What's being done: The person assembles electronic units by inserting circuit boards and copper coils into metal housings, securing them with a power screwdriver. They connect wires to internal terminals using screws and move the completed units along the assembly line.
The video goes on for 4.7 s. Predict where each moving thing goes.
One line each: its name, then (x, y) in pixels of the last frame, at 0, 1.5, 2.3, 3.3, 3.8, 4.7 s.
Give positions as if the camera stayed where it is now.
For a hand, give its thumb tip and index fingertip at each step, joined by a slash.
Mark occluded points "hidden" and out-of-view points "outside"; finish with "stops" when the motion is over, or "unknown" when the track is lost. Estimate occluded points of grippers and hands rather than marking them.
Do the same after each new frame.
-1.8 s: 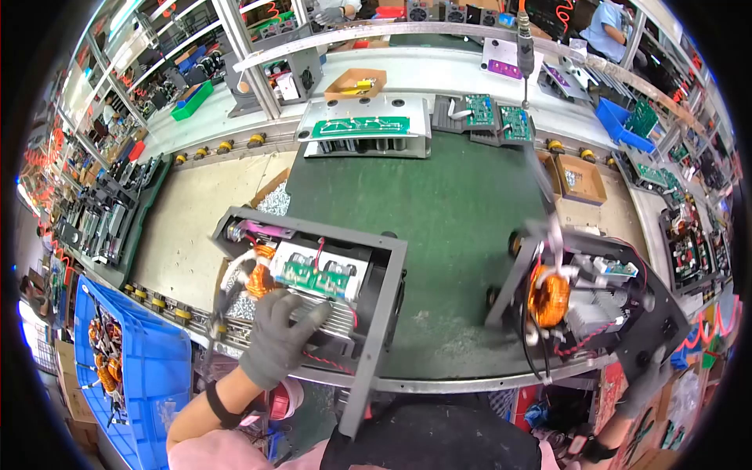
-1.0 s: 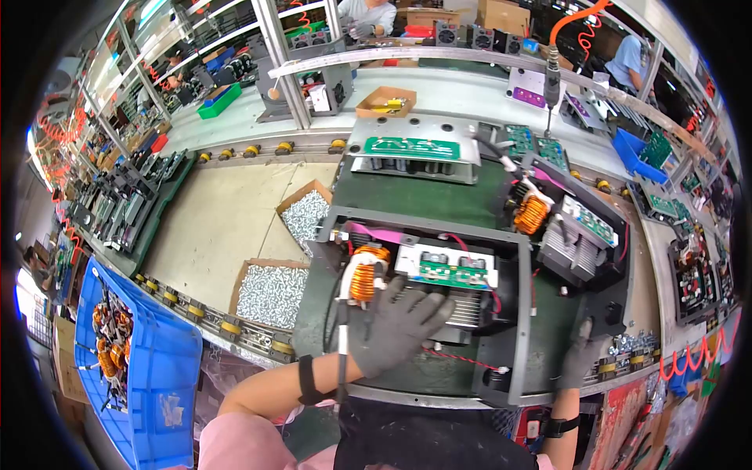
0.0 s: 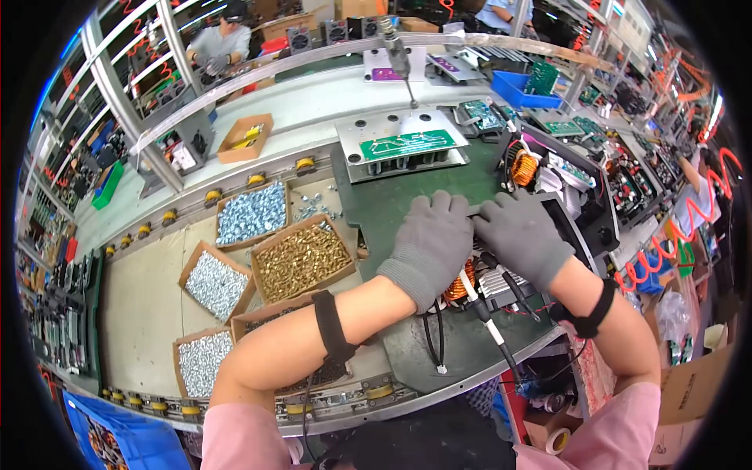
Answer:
metal housing with copper coil and circuit board: (499, 261) (518, 262) (506, 260) (477, 263) stops
metal housing with copper coil and circuit board: (558, 179) (558, 179) (558, 179) (539, 183) (537, 181) (544, 184)
left hand: (453, 236)/(450, 226) (460, 256)/(464, 233) (452, 265)/(442, 252) (491, 133)/(491, 124) (499, 148)/(503, 136) (515, 150)/(514, 148)
right hand: (491, 232)/(488, 228) (496, 263)/(488, 248) (478, 202)/(474, 174) (510, 142)/(507, 133) (532, 167)/(513, 138) (545, 112)/(549, 116)

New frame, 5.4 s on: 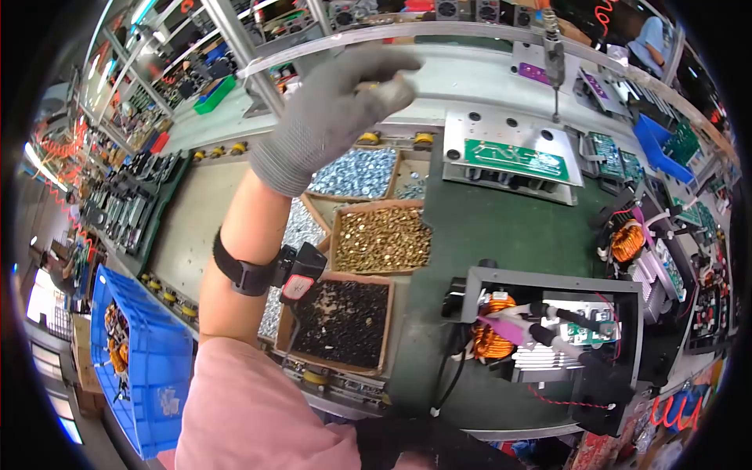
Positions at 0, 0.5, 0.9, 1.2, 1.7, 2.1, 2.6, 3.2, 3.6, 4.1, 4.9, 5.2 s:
red power screwdriver: hidden hidden hidden hidden outside outside (613, 447) (616, 423) (658, 364) (651, 297) hidden hidden
silver screw: hidden hidden hidden (377, 271) (502, 399) (515, 378) hidden hidden hidden hidden hidden hidden
left hand: (409, 88)/(409, 67) (342, 193)/(346, 190) (351, 169)/(355, 162) (375, 268)/(398, 256) (512, 389)/(506, 404) (521, 370)/(509, 389) (520, 352)/(545, 336) (521, 333)/(524, 320) (532, 315)/(536, 298) (482, 345)/(495, 318) (369, 172)/(372, 168) (372, 183)/(374, 177)
right hand: (633, 441)/(648, 439) (650, 460)/(658, 459) unknown

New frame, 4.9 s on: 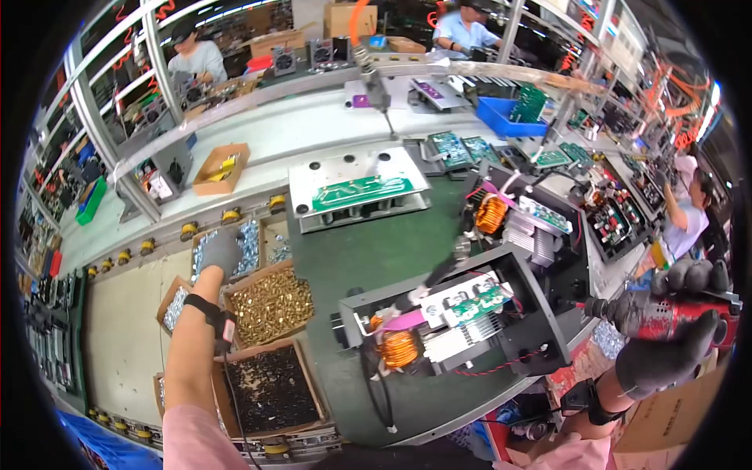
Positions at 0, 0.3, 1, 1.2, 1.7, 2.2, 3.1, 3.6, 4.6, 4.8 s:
red power screwdriver: (664, 315) (673, 320) (643, 255) (631, 257) (637, 263) (663, 270) (614, 194) (597, 183) (575, 140) (570, 142)
left hand: (238, 248)/(240, 244) (244, 257)/(244, 252) (275, 166)/(272, 169) (242, 234)/(242, 229) (235, 251)/(234, 252) (241, 214)/(246, 213) (523, 208)/(524, 196) (522, 216)/(525, 201) (513, 203)/(511, 190) (513, 202)/(509, 189)
right hand: (714, 322)/(711, 257) (707, 317)/(706, 278) (691, 246)/(682, 225) (689, 245)/(670, 227) (693, 255)/(675, 239) (694, 273)/(688, 238) (623, 186)/(625, 162) (589, 167)/(597, 153) (557, 129)/(567, 121) (555, 126)/(564, 120)

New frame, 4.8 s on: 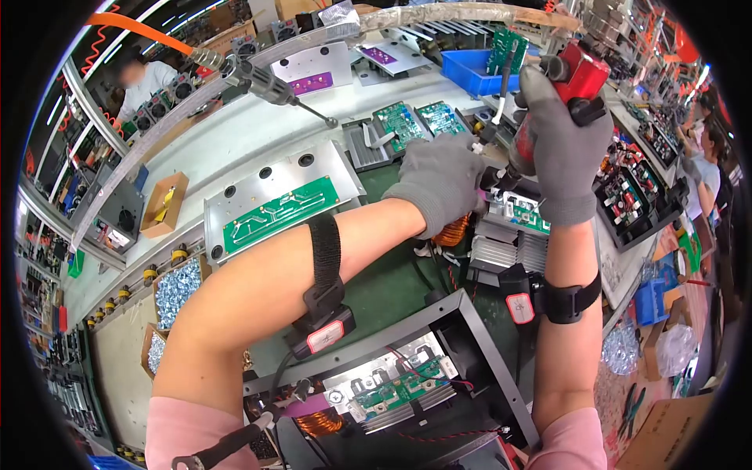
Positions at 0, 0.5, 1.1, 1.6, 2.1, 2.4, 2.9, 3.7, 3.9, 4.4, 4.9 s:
metal housing with copper coil and circuit board: (503, 229) (501, 229) (505, 212) stops
red power screwdriver: (562, 103) (556, 112) hidden hidden hidden outside hidden (585, 425) (569, 339) (514, 451) outside
handful of brass screws: hidden hidden hidden hidden (178, 371) (186, 398) (218, 469) hidden hidden hidden hidden
left hand: (477, 204)/(469, 183) (466, 191)/(459, 175) (106, 282)/(113, 265) (220, 348)/(223, 339) (167, 367)/(177, 354) (186, 415)/(206, 409) (202, 448)/(228, 458) (218, 365)/(240, 335) (298, 384)/(312, 340) (317, 373)/(304, 356) (345, 369)/(318, 347)
right hand: (526, 75)/(544, 62) (538, 79)/(537, 78) unknown

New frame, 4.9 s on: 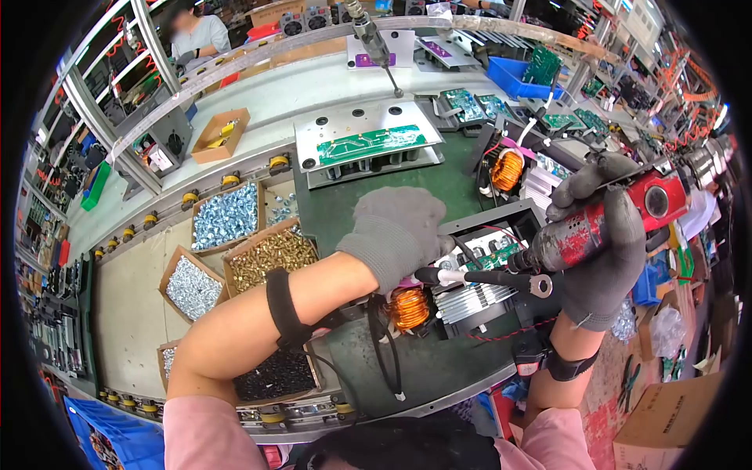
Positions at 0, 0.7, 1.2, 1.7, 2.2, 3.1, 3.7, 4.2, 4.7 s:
metal housing with copper coil and circuit board: (464, 273) (474, 272) (474, 272) (474, 272) (474, 272) (474, 272) (484, 277) stops
red power screwdriver: (605, 223) (608, 203) (626, 168) (655, 196) (690, 286) (701, 253) (651, 205) (628, 201) (628, 193)
left hand: (446, 244)/(420, 230) (437, 199)/(439, 201) (463, 156)/(468, 159) (475, 153)/(482, 160) (478, 146)/(483, 155) (490, 206)/(459, 189) (485, 261)/(471, 242) (499, 244)/(486, 226) (470, 237)/(456, 225)
right hand: (616, 199)/(601, 156) (594, 188)/(584, 141) (613, 165)/(605, 108) (695, 214)/(683, 124) (687, 341)/(719, 215) unknown

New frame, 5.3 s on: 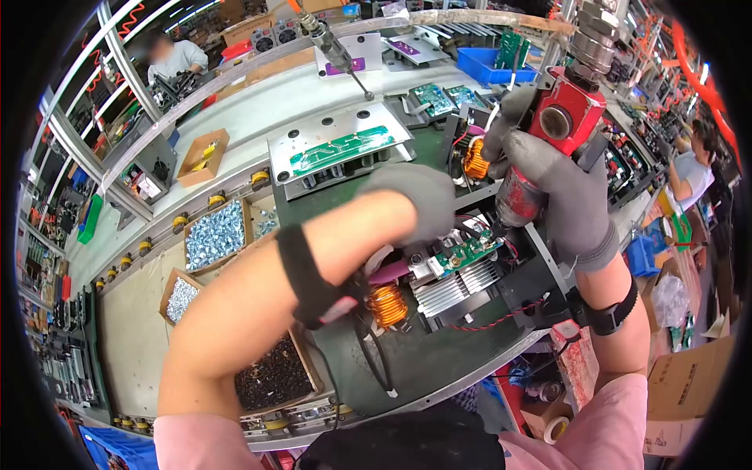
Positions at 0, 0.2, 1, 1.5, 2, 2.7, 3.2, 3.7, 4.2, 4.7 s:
metal housing with copper coil and circuit board: (449, 270) (449, 266) (440, 266) (438, 271) (442, 275) (463, 265) stops
red power screwdriver: (552, 141) (583, 158) (530, 196) (499, 149) (488, 146) (705, 179) (668, 130) (651, 120) (644, 119) (651, 105)
left hand: (434, 224)/(417, 218) (407, 256)/(377, 236) (403, 254)/(377, 235) (391, 246)/(377, 237) (401, 241)/(386, 228) (569, 130)/(563, 141) (550, 147)/(547, 137) (552, 148)/(546, 130) (552, 146)/(545, 130) (574, 142)/(556, 121)
right hand: (518, 145)/(507, 109) (554, 137)/(542, 89) (527, 187)/(532, 119) (462, 154)/(464, 96) (430, 160)/(436, 121) unknown

